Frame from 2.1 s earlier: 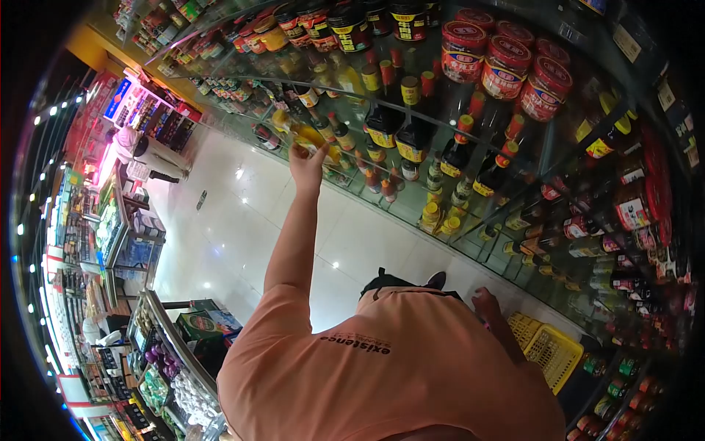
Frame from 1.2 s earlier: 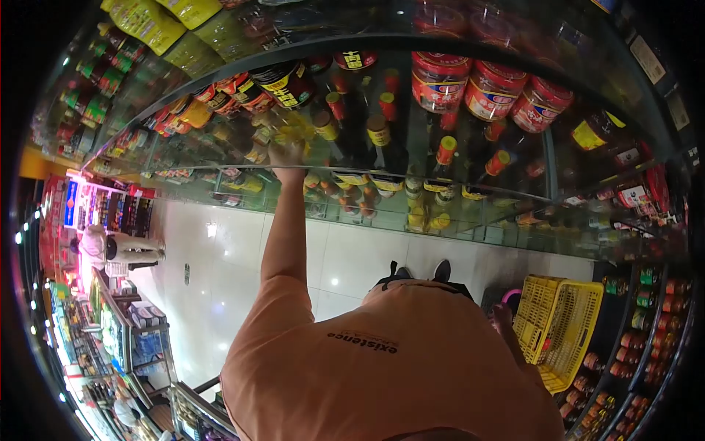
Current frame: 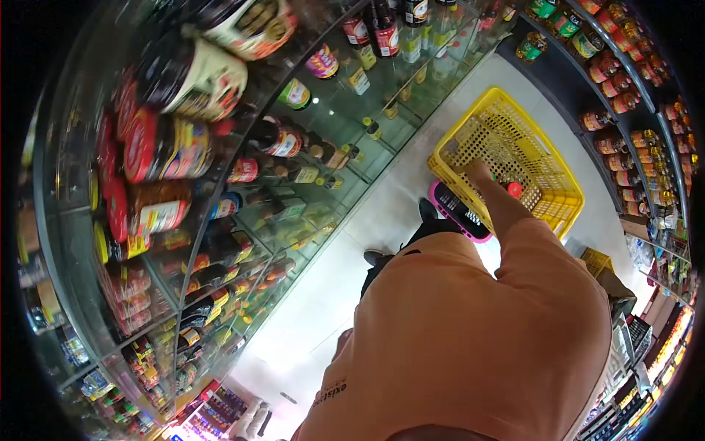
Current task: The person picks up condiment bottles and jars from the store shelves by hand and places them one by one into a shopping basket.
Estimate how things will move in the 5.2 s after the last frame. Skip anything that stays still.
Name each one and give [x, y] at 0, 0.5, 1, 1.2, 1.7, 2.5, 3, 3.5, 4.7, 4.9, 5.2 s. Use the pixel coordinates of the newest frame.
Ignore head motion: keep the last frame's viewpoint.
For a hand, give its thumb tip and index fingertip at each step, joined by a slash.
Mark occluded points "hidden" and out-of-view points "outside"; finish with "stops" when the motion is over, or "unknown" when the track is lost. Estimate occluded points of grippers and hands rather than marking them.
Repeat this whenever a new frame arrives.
amber sesame oil bottle with orange label: hidden [460, 169] [500, 151] [482, 166] [365, 257] [204, 384] [191, 359] [190, 353] hidden hidden hidden
slim dark sauce jar with red lid and red label: [513, 191] [513, 191] [513, 191] [513, 191] [513, 191] [513, 191] [513, 191] [513, 191] [510, 187] [513, 180] [523, 174]
left hand: [354, 329]/[351, 324] [357, 302]/[354, 299] [397, 227]/[387, 212] [442, 221]/[423, 179] [379, 280]/[339, 257] [209, 375]/[209, 375] [195, 353]/[192, 356] [197, 351]/[198, 358] [374, 317]/[371, 314] [376, 312]/[373, 311] [387, 273]/[383, 267]
right hand: [465, 168]/[470, 165] [462, 172]/[466, 171] [537, 139]/[531, 138] [523, 131]/[518, 133] [370, 211]/[372, 215] [359, 271]/[364, 264] [389, 256]/[391, 250] [399, 261]/[404, 262] [503, 196]/[511, 180] [505, 189]/[514, 182] [529, 183]/[535, 170]

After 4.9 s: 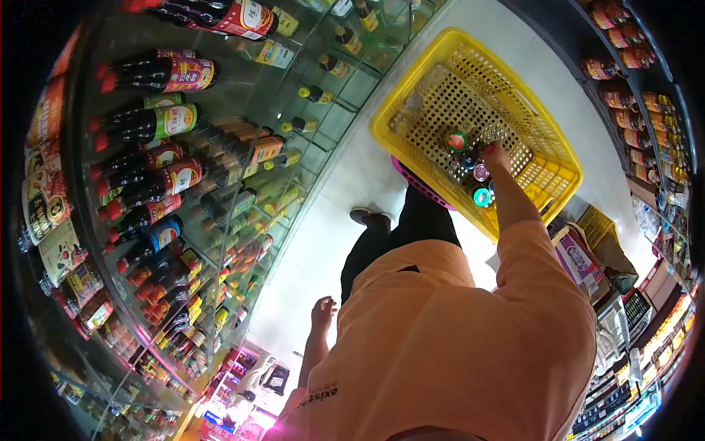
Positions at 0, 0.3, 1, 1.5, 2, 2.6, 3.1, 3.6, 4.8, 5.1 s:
slim dark sauce jar with red lid and red label: [491, 142] [499, 143] [376, 218] [330, 263] [330, 270] [295, 290] [265, 293] [243, 290] [287, 354] [428, 372]
green-lidded jar with green label: [456, 141] [456, 141] [456, 141] [450, 138] [469, 136] [429, 89] hidden hidden hidden hidden
left hand: [332, 301]/[331, 298] [329, 272]/[326, 264] [360, 252]/[374, 222] [323, 284]/[334, 263] [323, 293]/[336, 268] [290, 315]/[301, 286] [263, 312]/[275, 294] [241, 308]/[252, 290] [266, 345]/[309, 357] [412, 384]/[424, 353]
right hand: [480, 155]/[493, 145] [506, 157]/[515, 139] [448, 140]/[434, 106] [443, 145]/[462, 129] [476, 148]/[485, 119] [511, 51]/[409, 32] unknown

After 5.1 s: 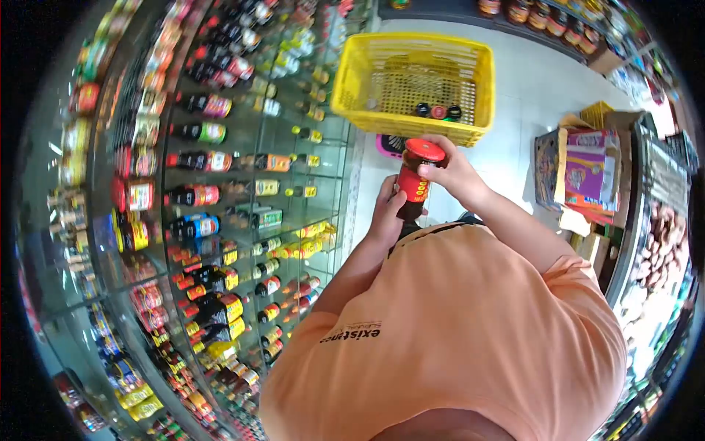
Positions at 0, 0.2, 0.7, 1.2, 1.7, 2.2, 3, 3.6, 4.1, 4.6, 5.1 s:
slim dark sauce jar with red lid and red label: [416, 179] [503, 177] [580, 155] [589, 75] [580, 45] [557, 5] outside outside outside outside hidden
left hand: [401, 189]/[409, 175] [479, 180]/[492, 171] [573, 145]/[573, 153] [583, 75]/[581, 70] [487, 37]/[482, 41] [457, 35]/[451, 47] [436, 42]/[436, 55] outside/[430, 8] outside/[449, 8] [418, 30]/[421, 37] [415, 82]/[407, 101]
right hand: [421, 163]/[424, 139] [532, 172]/[518, 143] [588, 166]/[586, 144] [594, 79]/[592, 72] [580, 41]/[580, 42] [557, 3]/[558, 3] outside outside outside outside outside

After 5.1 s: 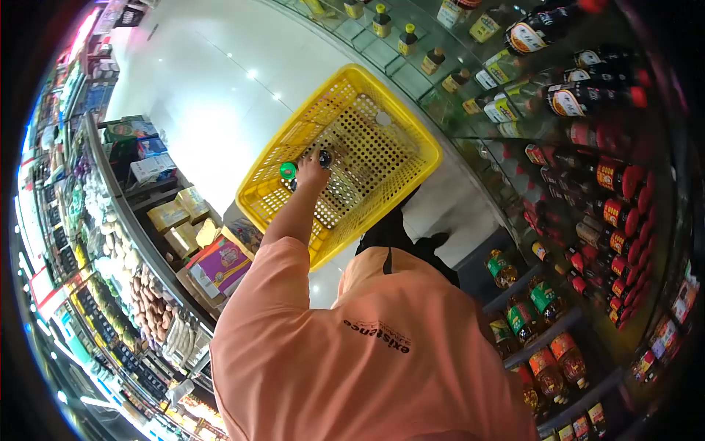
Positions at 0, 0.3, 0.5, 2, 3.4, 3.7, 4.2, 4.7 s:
black-lidded jar with orange and white label: [324, 158] [327, 155] [330, 153] [430, 247] [552, 274] [573, 283] [564, 288] [551, 288]
squat red-lidded jar with pinkish-red label: hidden hidden hidden hidden [519, 281] [536, 300] [641, 258] hidden
left hand: [330, 174]/[316, 149] [334, 163]/[321, 146] [333, 161]/[326, 144] [319, 172]/[316, 162] [517, 289]/[557, 256] [543, 315]/[570, 276] [651, 316]/[675, 203] unknown
right hand: [466, 301]/[467, 294] [476, 283]/[476, 278] [465, 276]/[467, 271] [424, 255]/[426, 228] [573, 295]/[569, 267] [597, 302]/[590, 280] [579, 317]/[580, 284] [562, 312]/[572, 283]

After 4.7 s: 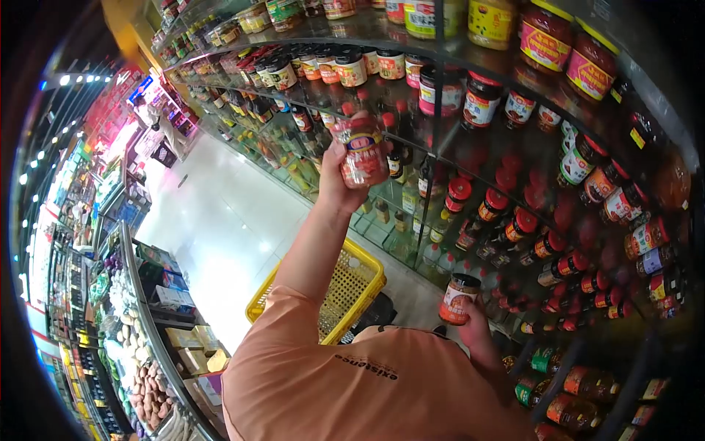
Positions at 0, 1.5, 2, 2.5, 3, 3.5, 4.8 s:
black-lidded jar with orange and white label: [458, 300] [337, 407] [221, 387] [202, 351] [194, 289] [200, 238] [282, 77]
squat red-lidded jar with pinkish-red label: [362, 152] [279, 415] [194, 411] [177, 367] [162, 310] [159, 251] [189, 157]
left hand: [338, 143]/[364, 114] [264, 405]/[280, 401] [184, 405]/[191, 400] [168, 358]/[176, 352] [155, 302]/[164, 297] [155, 244]/[163, 241] [186, 151]/[196, 148]
right hand: [463, 304]/[465, 283] [339, 408]/[330, 398] [212, 390]/[214, 382] [194, 349]/[198, 345] [185, 285]/[192, 281] [194, 235]/[199, 231] [270, 77]/[286, 66]

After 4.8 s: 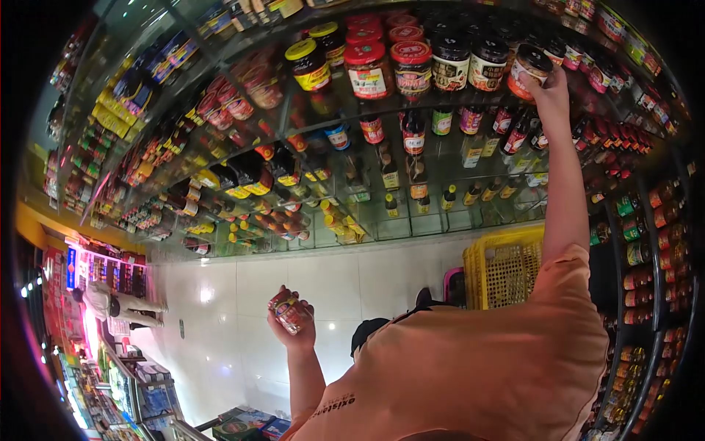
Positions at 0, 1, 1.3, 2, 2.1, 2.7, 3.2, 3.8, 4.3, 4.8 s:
squat red-lidded jar with pinkish-red label: [289, 312] [246, 111] [232, 111] hidden hidden hidden hidden hidden hidden hidden
black-lidded jar with dark red and black label: hidden hidden hidden [495, 336] [494, 337] [504, 324] [497, 294] [470, 285] [457, 281] [448, 265]
green-capped glass bottle: [483, 336] [483, 336] [483, 336] [483, 336] [483, 336] [483, 336] [483, 336] [481, 330] [504, 316] [531, 281]
left hand: [270, 308]/[282, 288] [247, 118]/[235, 95] [247, 120]/[235, 102] [368, 239]/[365, 240] [374, 275]/[373, 270] [392, 284]/[391, 277] [507, 287]/[506, 274] [494, 282]/[483, 278] [476, 280]/[470, 272] [449, 270]/[451, 262]
right hand: [524, 72]/[539, 58] [537, 156]/[547, 149] [541, 272]/[542, 272] [505, 332]/[513, 335] [499, 330]/[510, 333] [519, 320]/[517, 323] [534, 289]/[530, 274] [484, 326]/[495, 330] [506, 322]/[516, 314] [548, 276]/[550, 258]

